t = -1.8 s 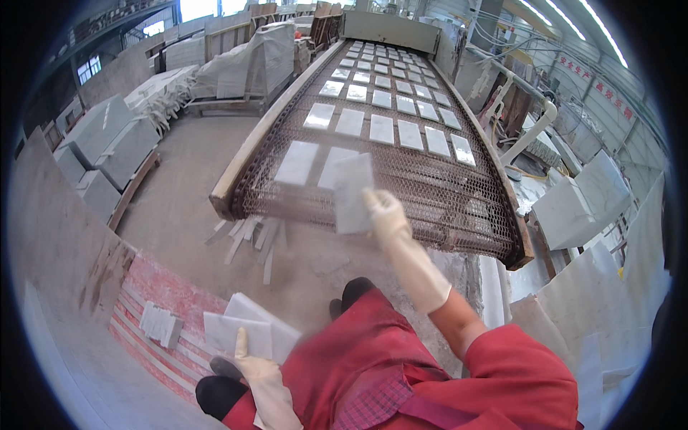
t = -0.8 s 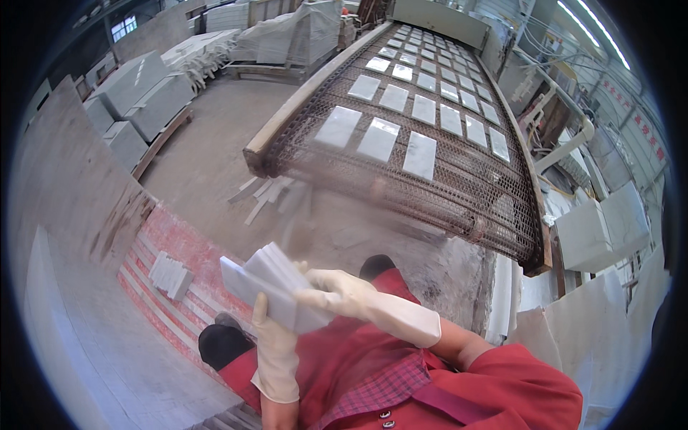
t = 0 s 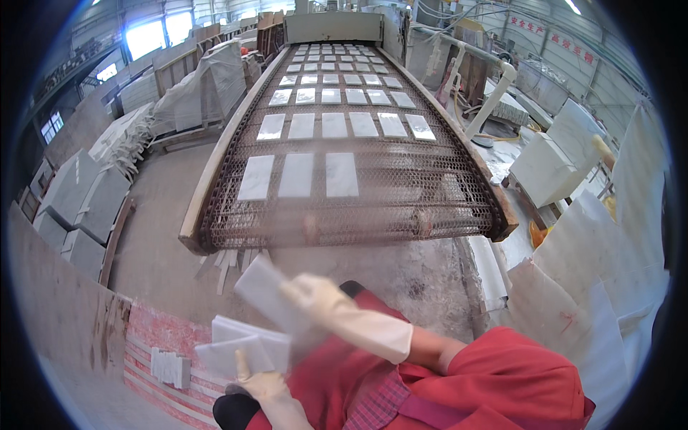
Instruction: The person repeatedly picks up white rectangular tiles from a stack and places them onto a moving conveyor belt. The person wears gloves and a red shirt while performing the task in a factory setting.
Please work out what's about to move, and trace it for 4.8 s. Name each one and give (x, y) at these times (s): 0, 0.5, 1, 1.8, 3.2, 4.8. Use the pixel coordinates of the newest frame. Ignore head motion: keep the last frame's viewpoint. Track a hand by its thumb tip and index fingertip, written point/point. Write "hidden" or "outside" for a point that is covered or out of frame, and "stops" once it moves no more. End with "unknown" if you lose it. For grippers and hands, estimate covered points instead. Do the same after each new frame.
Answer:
stack of white tiles: (245, 349) (233, 360) (246, 355) (229, 366) (238, 362) hidden
white rectangular tile: (274, 293) (380, 172) (376, 162) stops
white rectangular tile: hidden hidden hidden (395, 167) (411, 167) (406, 159)
left hand: (232, 354)/(240, 340) (220, 361)/(228, 349) (240, 364)/(245, 333) (229, 371)/(234, 355) (234, 361)/(241, 349) (240, 358)/(243, 346)
right hand: (285, 283)/(294, 286) (387, 164)/(392, 163) (274, 350)/(271, 343) (403, 168)/(404, 162) (401, 172)/(413, 168) (429, 175)/(426, 173)

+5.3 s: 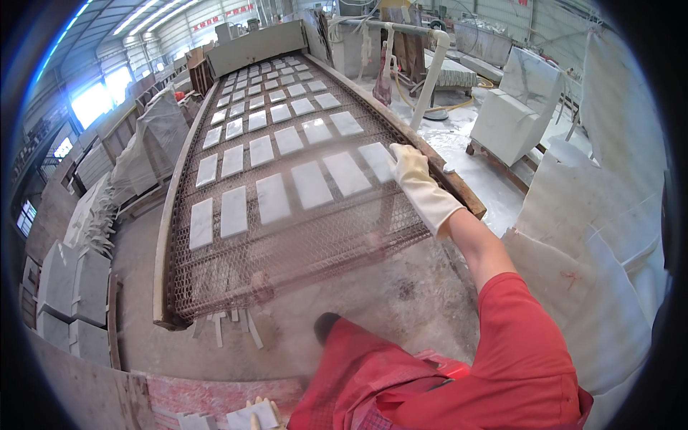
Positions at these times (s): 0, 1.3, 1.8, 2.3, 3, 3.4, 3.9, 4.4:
white rectangular tile: (252, 417) (251, 415) (261, 409) (207, 291) (208, 286) (207, 278) (202, 283) (202, 283)
left hand: (250, 408)/(251, 398) (250, 409)/(255, 392) (258, 409)/(270, 385) (247, 407)/(248, 390) (253, 406)/(251, 389) (255, 401)/(252, 385) (255, 401)/(252, 387) (262, 406)/(253, 395)
right hand: (387, 159)/(394, 150) (302, 240)/(302, 224) (281, 405)/(300, 412) (218, 287)/(220, 303) (231, 296)/(232, 307) (228, 277)/(224, 288) (243, 321)/(238, 328) (253, 349)/(247, 357)

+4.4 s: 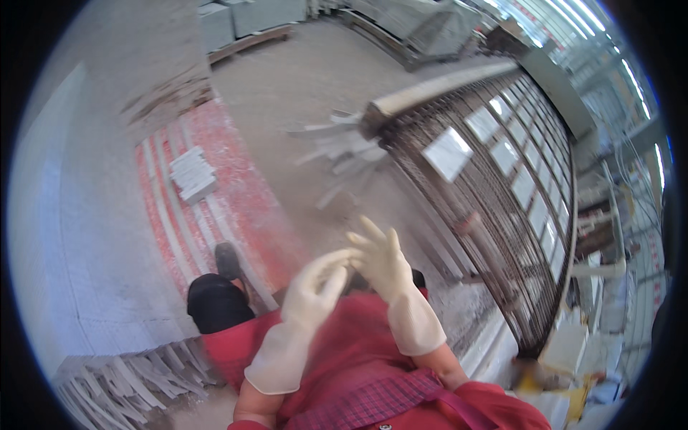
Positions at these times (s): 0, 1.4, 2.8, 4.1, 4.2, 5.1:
stack of white tiles: (188, 164) (193, 196) (227, 203) (305, 267) (298, 270) (305, 276)
white rectangular tile: hidden hidden hidden (366, 226) (429, 210) (492, 166)
left hand: (342, 272)/(346, 253) (213, 211)/(220, 202) (232, 222)/(216, 198) (271, 269)/(293, 240) (263, 271)/(282, 244) (268, 278)/(289, 245)
right hand: (395, 231)/(363, 221) (336, 285)/(331, 293) (334, 284)/(329, 291) (382, 233)/(376, 232) (450, 203)/(436, 206) (381, 266)/(378, 251)

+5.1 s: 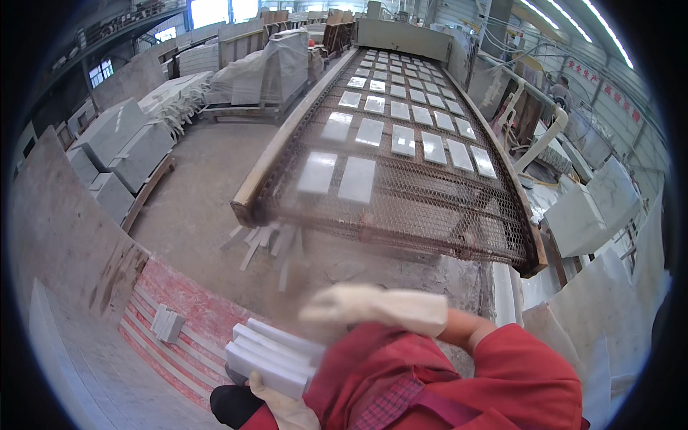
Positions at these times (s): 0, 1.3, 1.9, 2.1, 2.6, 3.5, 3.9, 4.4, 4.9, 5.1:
white rectangular tile: hidden hidden hidden hidden (288, 319) (402, 206) (430, 184) (432, 177) stops
white rectangular tile: hidden hidden hidden hidden hidden hidden hidden (296, 322) (458, 182) (463, 185)
left hand: (250, 373)/(255, 343) (254, 376)/(264, 332) (255, 374)/(266, 329) (254, 370)/(265, 328) (248, 365)/(267, 334) (246, 357)/(252, 345) (251, 361)/(256, 351) (265, 354)/(275, 335) (253, 355)/(259, 340) (255, 355)/(262, 338)
right hand: (310, 320)/(312, 308) (289, 354)/(294, 351) (293, 358)/(292, 353) (292, 352)/(295, 350) (294, 339)/(300, 337) (415, 207)/(414, 206) (442, 179)/(446, 179) (311, 334)/(312, 332) (467, 188)/(463, 192) (471, 188)/(473, 193)

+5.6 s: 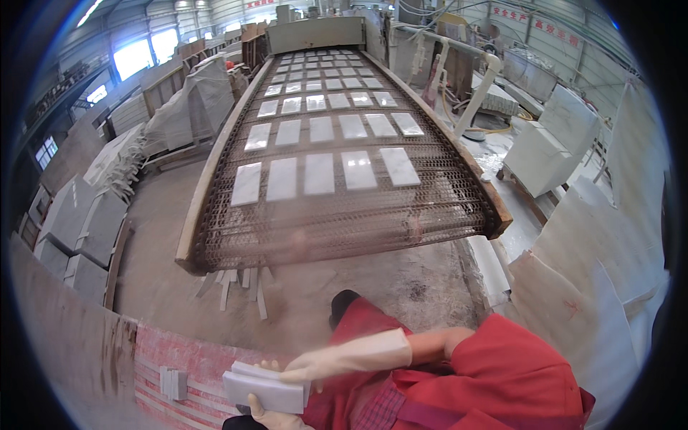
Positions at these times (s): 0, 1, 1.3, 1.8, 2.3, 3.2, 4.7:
white rectangular tile: (399, 167) (399, 167) (399, 167) (399, 167) (395, 159) (388, 156) (388, 156)
white rectangular tile: hidden (275, 332) (396, 186) (422, 161) (421, 155) stops
right hand: (279, 376)/(287, 385) (279, 330)/(286, 329) (400, 185)/(399, 183) (425, 155)/(429, 155) (381, 174)/(392, 167) (366, 203)/(367, 184) (258, 250)/(252, 270)

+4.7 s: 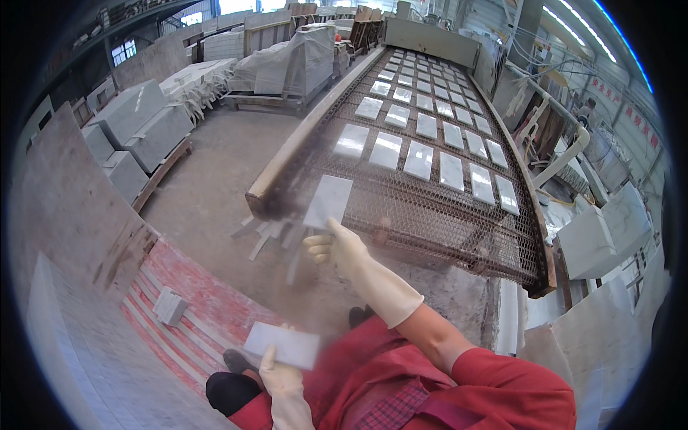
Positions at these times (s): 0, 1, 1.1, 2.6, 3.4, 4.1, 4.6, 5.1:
white rectangular tile: hidden hidden hidden hidden (273, 348) (304, 346) (412, 216) (405, 204)
left hand: (270, 346)/(277, 328) (268, 350)/(284, 326) (266, 349)/(283, 326) (255, 345)/(270, 326) (246, 341)/(260, 333) (274, 336)/(302, 325) (273, 336)/(282, 324) (278, 335)/(285, 324)
right hand: (332, 217)/(315, 233) (309, 346)/(313, 355) (307, 347)/(312, 356) (299, 354)/(301, 346) (393, 202)/(397, 206) (313, 348)/(313, 340) (420, 215)/(416, 220) (413, 200)/(411, 206)

